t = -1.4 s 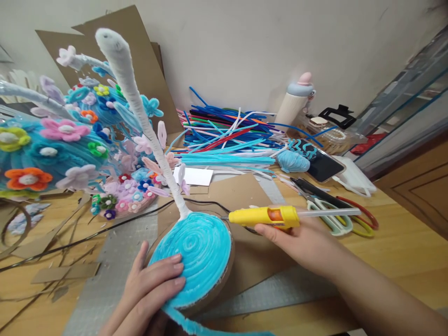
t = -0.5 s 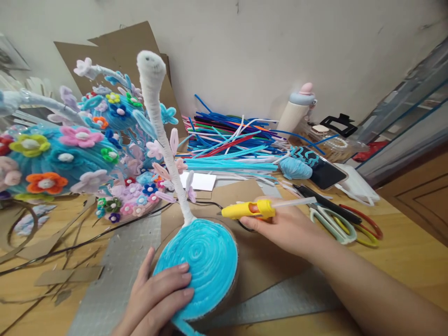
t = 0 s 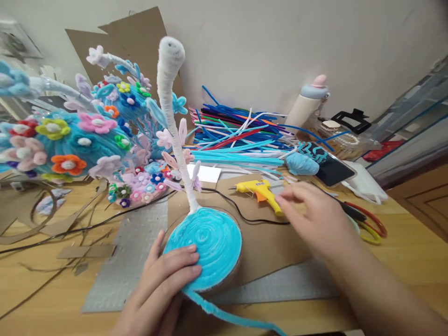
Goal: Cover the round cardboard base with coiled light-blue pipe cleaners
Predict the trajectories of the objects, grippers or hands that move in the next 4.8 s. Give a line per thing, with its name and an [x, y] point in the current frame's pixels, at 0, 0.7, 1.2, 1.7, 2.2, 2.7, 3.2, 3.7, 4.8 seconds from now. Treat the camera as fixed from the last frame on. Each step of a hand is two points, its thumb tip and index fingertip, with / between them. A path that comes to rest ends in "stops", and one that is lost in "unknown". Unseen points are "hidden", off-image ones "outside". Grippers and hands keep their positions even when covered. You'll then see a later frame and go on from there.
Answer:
light-blue pipe cleaner: [231, 318] [228, 321] [237, 294] [239, 282] [238, 284] [238, 271] [240, 264] [244, 253] [244, 235]
left hand: [180, 281]/[200, 269] [177, 286]/[200, 273] [175, 288]/[200, 273] [175, 287]/[200, 272] [176, 286]/[195, 300] [180, 287]/[198, 295] [183, 287]/[198, 294] [185, 288]/[200, 295] [189, 287]/[201, 294]
right hand: [272, 206]/[273, 210] outside [277, 300]/[268, 309] [272, 282]/[262, 287] [271, 286]/[263, 295] [265, 261]/[251, 264] [260, 247]/[257, 254] [256, 239]/[252, 247] [246, 229]/[245, 234]

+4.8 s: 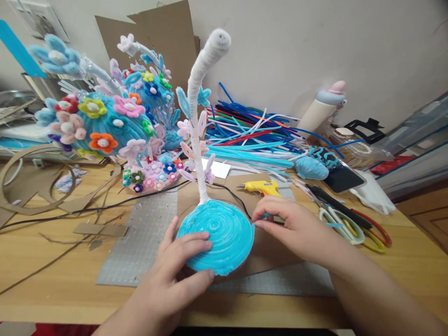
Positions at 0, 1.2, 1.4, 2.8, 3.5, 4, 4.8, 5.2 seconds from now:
round base with blue coil and white flowered stem: [216, 235] [215, 237] [215, 238] [218, 241] [226, 245] [227, 239] [221, 233] [214, 235]
light-blue pipe cleaner: [253, 227] [248, 208] [246, 203] [278, 210] [295, 214] [294, 209] [289, 225] [287, 238]
left hand: [199, 268]/[212, 275] [197, 271]/[211, 277] [196, 272]/[210, 280] [182, 297]/[171, 223] [197, 289]/[178, 221] [192, 311]/[178, 215] [230, 260]/[245, 247] [211, 264]/[231, 251]
right hand: [256, 221]/[255, 226] [253, 217]/[253, 221] [249, 214]/[249, 220] [257, 234]/[254, 225] [268, 241]/[265, 221] [267, 237]/[264, 224] [254, 242]/[263, 241] [258, 256]/[260, 244]

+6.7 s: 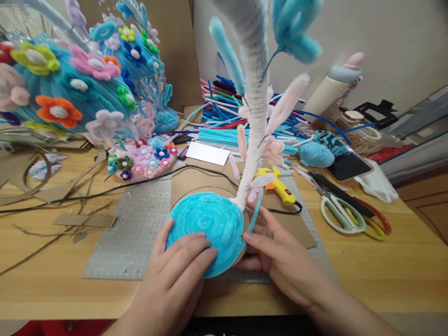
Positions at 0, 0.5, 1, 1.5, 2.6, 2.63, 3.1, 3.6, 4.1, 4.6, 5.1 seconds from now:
round base with blue coil and white flowered stem: [206, 232] [213, 225] [215, 231] [214, 234] [216, 230] [217, 230] [216, 230] [216, 230] [217, 231] [216, 229] [215, 224]
light-blue pipe cleaner: [255, 215] [266, 214] [275, 217] [271, 226] [270, 218] [271, 218] [272, 216] [270, 218] [270, 218] [271, 218] [272, 226]
left hand: [197, 261]/[217, 254] [190, 290]/[161, 217] [189, 320]/[160, 195] [219, 309]/[154, 191] [193, 229]/[192, 232] [194, 228]/[192, 232] [152, 204]/[151, 209] [119, 205]/[119, 199] [178, 221]/[186, 207] [235, 277]/[243, 252] [217, 276]/[235, 263]
right hand: [242, 231]/[241, 207] [253, 229]/[245, 223] [260, 235]/[249, 233] [255, 241]/[242, 229] [250, 240]/[240, 226] [250, 240]/[240, 226] [252, 239]/[243, 228] [251, 238]/[243, 227] [251, 239]/[243, 226] [251, 240]/[243, 225] [251, 243]/[244, 229]

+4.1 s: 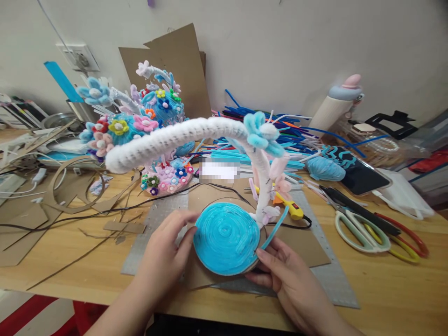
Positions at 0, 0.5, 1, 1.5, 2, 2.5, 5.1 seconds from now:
round base with blue coil and white flowered stem: [227, 238] [225, 236] [225, 231] [216, 225] [220, 223] stops
light-blue pipe cleaner: [275, 229] [276, 229] [276, 236] [265, 252] [254, 250] [252, 280] [270, 251]
left hand: [195, 227]/[201, 216] [242, 279]/[248, 256] [226, 276]/[241, 266] [212, 265]/[225, 263] [220, 263]/[234, 258] [226, 266]/[234, 262] [228, 251]/[230, 219]
right hand: [256, 247]/[251, 236] [256, 247]/[250, 234] [254, 249]/[250, 238] [270, 269]/[270, 278] [266, 253]/[257, 247] [271, 309]/[255, 297] unknown

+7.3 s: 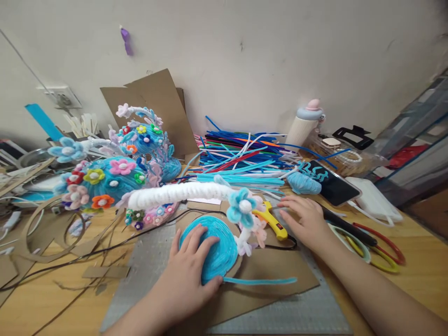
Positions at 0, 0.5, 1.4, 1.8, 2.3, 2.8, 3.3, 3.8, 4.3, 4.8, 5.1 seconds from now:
light-blue pipe cleaner: [260, 282] [260, 282] [260, 282] [260, 282] [260, 282] [260, 282] [260, 282] [260, 282] [260, 282] [260, 282] [284, 287]
light-blue pipe cleaner: hidden hidden hidden [239, 155] [268, 125] [292, 199] [315, 271] [309, 267] [306, 263] [307, 248] [346, 251]
light-blue pipe cleaner: hidden hidden hidden hidden [257, 129] [291, 210] [321, 284] [317, 282] [311, 276] [334, 302] [334, 302]
left hand: [218, 278]/[220, 243] [220, 279]/[220, 243] [219, 283]/[220, 244] [220, 283]/[220, 245] [220, 283]/[220, 246] [218, 282]/[219, 242] [224, 279]/[220, 244] [210, 251]/[207, 224] [234, 264]/[229, 226] [222, 249]/[227, 228] [289, 315]/[289, 297]
right hand: [282, 211]/[278, 207] [274, 202]/[273, 179] [236, 143]/[231, 142] [235, 158]/[237, 153] [274, 135]/[278, 141] unknown

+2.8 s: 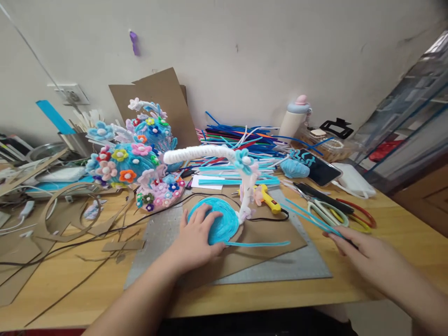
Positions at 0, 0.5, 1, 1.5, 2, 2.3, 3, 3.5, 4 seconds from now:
light-blue pipe cleaner: [258, 245] [258, 245] [258, 245] [258, 245] [258, 245] [278, 248] [267, 234] [272, 240] [275, 244]
light-blue pipe cleaner: [282, 175] [303, 235] [299, 233] [296, 229] [296, 213] [324, 208] [282, 238] [284, 240] [285, 242]
light-blue pipe cleaner: [280, 175] [305, 234] [302, 232] [298, 228] [311, 233] stops
left hand: [223, 246]/[222, 216] [228, 243]/[223, 218] [215, 222]/[211, 202] [236, 231]/[231, 202] [226, 215]/[229, 202] [280, 256]/[281, 246] [275, 238]/[273, 231] [279, 244]/[278, 239] [279, 245]/[283, 249]

